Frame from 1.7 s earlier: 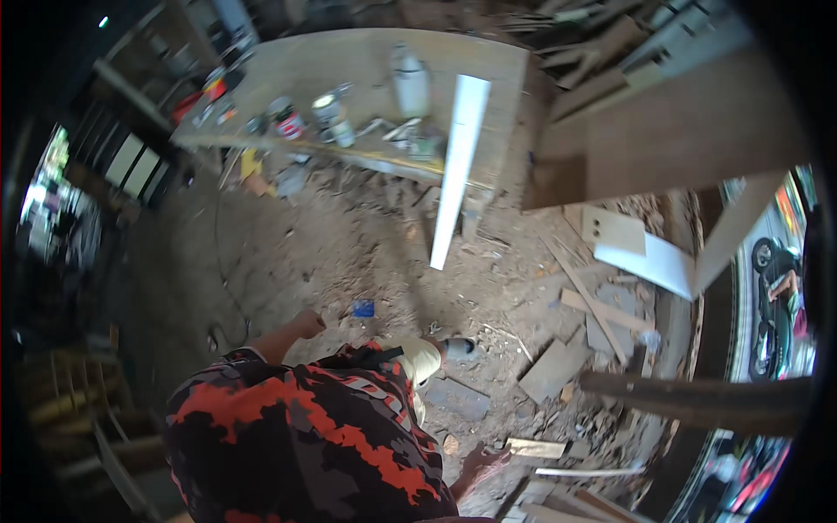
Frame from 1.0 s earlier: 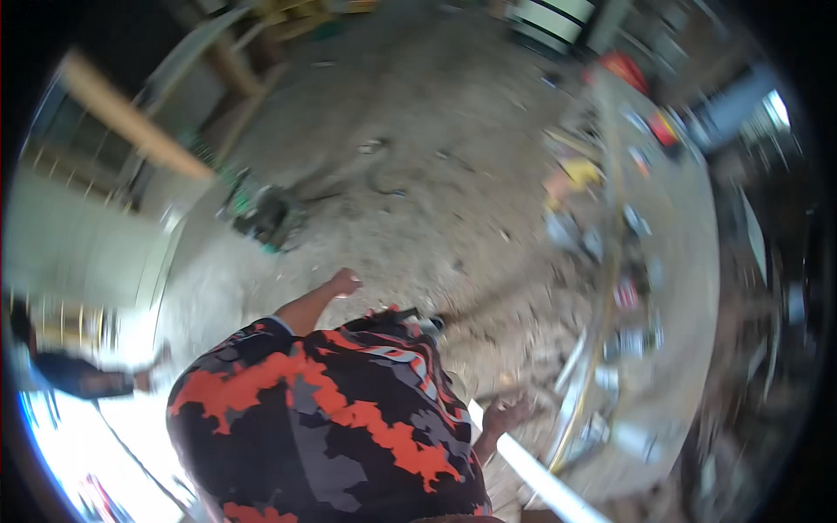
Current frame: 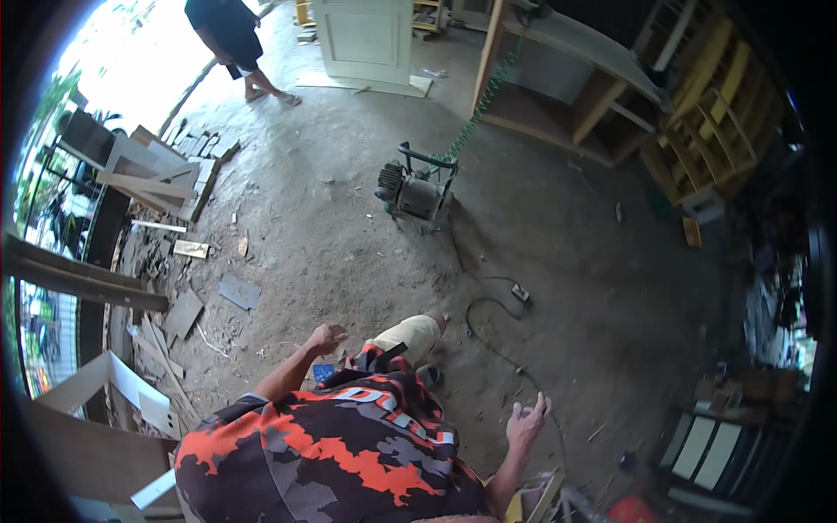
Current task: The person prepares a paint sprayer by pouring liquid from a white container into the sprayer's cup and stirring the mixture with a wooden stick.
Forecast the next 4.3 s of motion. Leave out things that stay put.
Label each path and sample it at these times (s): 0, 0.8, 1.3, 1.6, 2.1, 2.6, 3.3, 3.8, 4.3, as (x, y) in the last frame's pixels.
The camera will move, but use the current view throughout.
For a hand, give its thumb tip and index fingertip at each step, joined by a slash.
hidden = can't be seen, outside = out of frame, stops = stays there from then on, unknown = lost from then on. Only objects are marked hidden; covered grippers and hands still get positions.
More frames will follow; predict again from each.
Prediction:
metal paint spray gun with cup: (531, 13) (531, 13) (531, 13) (536, 14) (529, 19) outside outside outside (237, 40)
left hand: (341, 339)/(340, 336) (394, 243)/(387, 249) (442, 292)/(437, 304) (508, 276)/(511, 283) (552, 250)/(552, 258) (525, 195)/(519, 207) (418, 41)/(409, 49) (372, 24)/(366, 34) (284, 50)/(272, 67)
right hand: (515, 404)/(540, 392) (545, 154)/(551, 138) (548, 40)/(551, 41) (525, 22)/(533, 27) (519, 20)/(521, 23) outside outside (347, 4)/(339, 4) (261, 43)/(254, 47)

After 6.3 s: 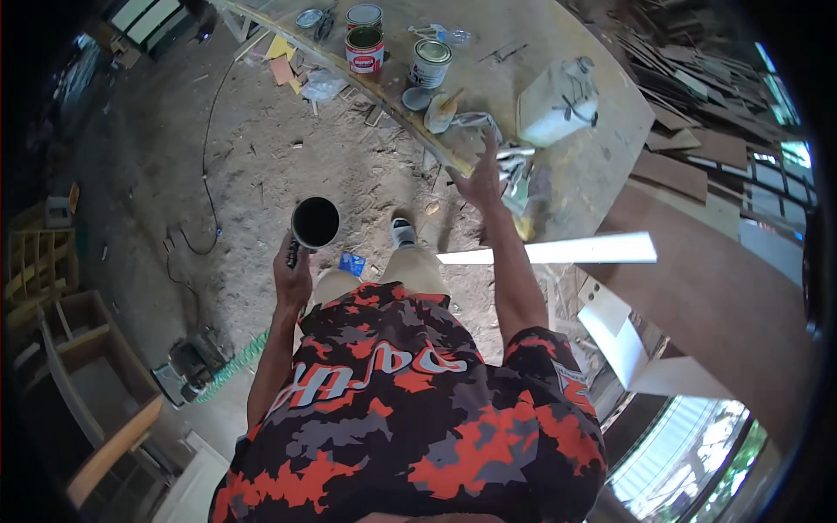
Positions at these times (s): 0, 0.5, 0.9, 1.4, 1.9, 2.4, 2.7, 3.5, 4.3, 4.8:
metal paint spray gun with cup: (310, 226) (341, 203) (348, 193) (358, 171) (333, 172) (308, 184) (301, 185) hidden (292, 183) (292, 180)
small clear plastic cup: (439, 115) (436, 114) (434, 113) (416, 97) (355, 117) (305, 132) (288, 136) (279, 136) stops
wooden stirring stick: (451, 101) (451, 101) (451, 101) (423, 98) (379, 96) (325, 121) (306, 130) (294, 138) stops
left hand: (302, 251)/(301, 238) (330, 214)/(326, 201) (338, 203)/(330, 190) (341, 182)/(329, 173) (312, 185)/(300, 176) (288, 199)/(278, 190) (282, 200)/(274, 191) unknown
right hand: (444, 176)/(481, 138) (419, 141)/(439, 100) (421, 134)/(439, 98) (413, 125)/(417, 83) (379, 139)/(346, 108) (350, 134)/(296, 132) (333, 136)/(280, 142) (319, 130)/(270, 149) stops

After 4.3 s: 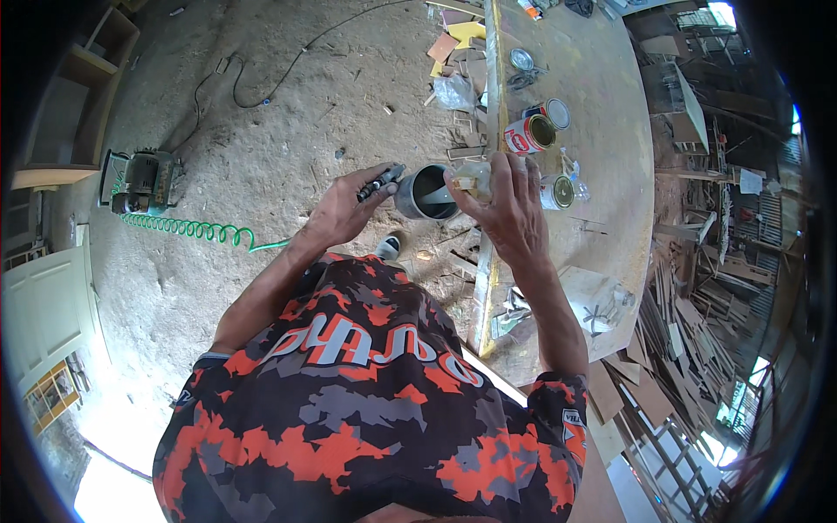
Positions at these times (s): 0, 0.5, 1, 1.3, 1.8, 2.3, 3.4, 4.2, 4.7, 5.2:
metal paint spray gun with cup: (416, 192) (418, 190) (419, 191) (420, 191) (419, 193) (422, 192) (399, 202) (399, 204) (384, 201) (387, 200)
small clear plastic cup: (472, 179) (473, 176) (474, 177) (472, 179) (475, 180) (486, 184) (526, 238) (534, 240) stops
wooden stirring stick: (464, 183) (464, 181) (465, 181) (461, 184) (467, 183) (506, 176) (536, 242) stops
left hand: (391, 188)/(389, 168) (395, 186)/(393, 167) (396, 186)/(395, 166) (397, 187)/(395, 166) (399, 188)/(396, 168) (400, 189)/(397, 168) (383, 202)/(391, 182) (383, 204)/(392, 184) (365, 205)/(378, 183) (379, 201)/(379, 183)
right hand: (483, 192)/(447, 177) (479, 191)/(445, 175) (480, 193)/(446, 177) (478, 196)/(445, 181) (484, 194)/(450, 173) (489, 206)/(487, 159) (508, 234)/(547, 235) (507, 242)/(553, 244) (615, 271)/(636, 283) (621, 290)/(626, 294)

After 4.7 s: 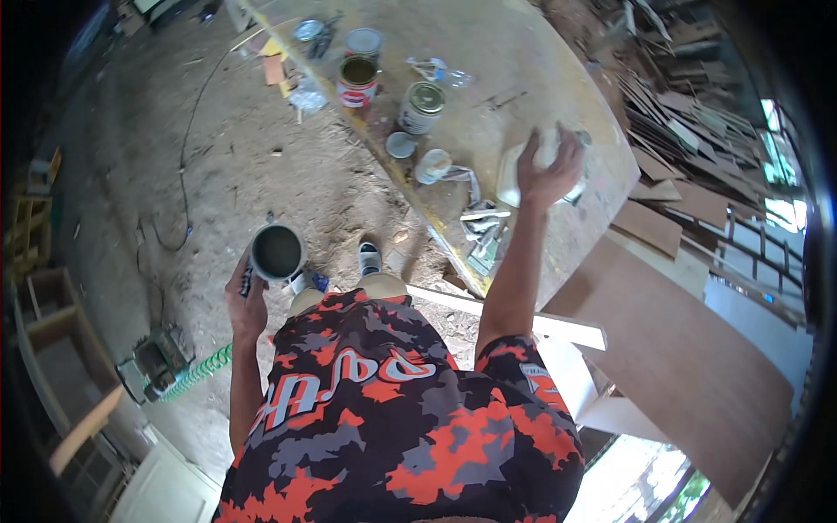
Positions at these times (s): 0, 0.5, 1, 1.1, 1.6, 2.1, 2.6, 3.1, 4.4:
white plastic jerrycan: (539, 174) (539, 174) (539, 174) (539, 174) (539, 174) (545, 174) (595, 170) (399, 239) (221, 301)
small round jerrycan cap: (583, 137) (582, 137) (596, 125) (592, 123) (447, 201) stops
right hand: (534, 132)/(568, 126) (578, 139)/(588, 138) (589, 136)/(592, 127) (584, 129)/(590, 118) (444, 208)/(454, 203) (574, 167)/(593, 171) (641, 144)/(656, 138) (492, 181)/(487, 145) (291, 260)/(298, 245)

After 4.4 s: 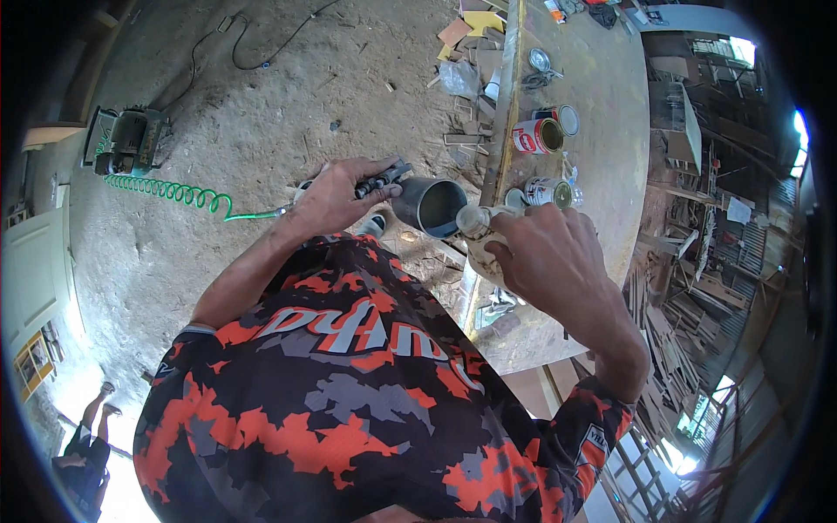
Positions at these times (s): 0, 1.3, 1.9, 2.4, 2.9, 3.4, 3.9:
metal paint spray gun with cup: (418, 201) (419, 209) (422, 213) (424, 218) (427, 219) (430, 210) (384, 174)
white plastic jerrycan: (494, 243) (486, 248) (487, 255) (488, 259) (493, 262) (552, 276) (599, 312)
left hand: (389, 192)/(390, 162) (395, 200)/(396, 168) (397, 204)/(396, 173) (403, 209)/(401, 179) (408, 210)/(407, 179) (405, 207)/(407, 180) (360, 174)/(367, 148)
right hand: (502, 244)/(512, 240) (508, 249)/(508, 247) (506, 253)/(511, 250) (510, 257)/(512, 256) (505, 264)/(515, 257) (564, 279)/(573, 264) (648, 327)/(655, 328)

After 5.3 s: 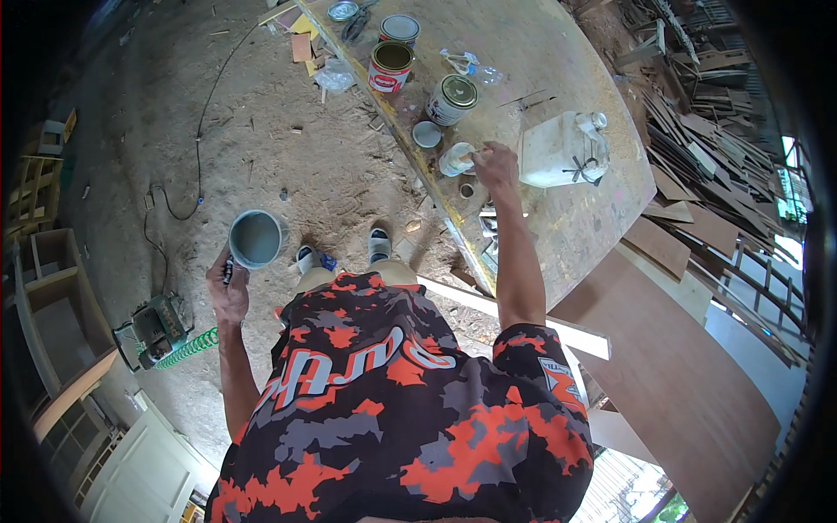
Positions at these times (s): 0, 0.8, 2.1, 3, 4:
metal paint spray gun with cup: (251, 242) (271, 236) (285, 226) stops
wooden stirring stick: (468, 157) (500, 165) (165, 292) (155, 320) (152, 322)
left hand: (242, 256)/(240, 239) (255, 249)/(250, 228) (264, 240)/(257, 218) stops
right hand: (473, 155)/(485, 146) (529, 166)/(532, 165) (272, 229)/(253, 230) (261, 234)/(250, 232) (254, 239)/(252, 233)

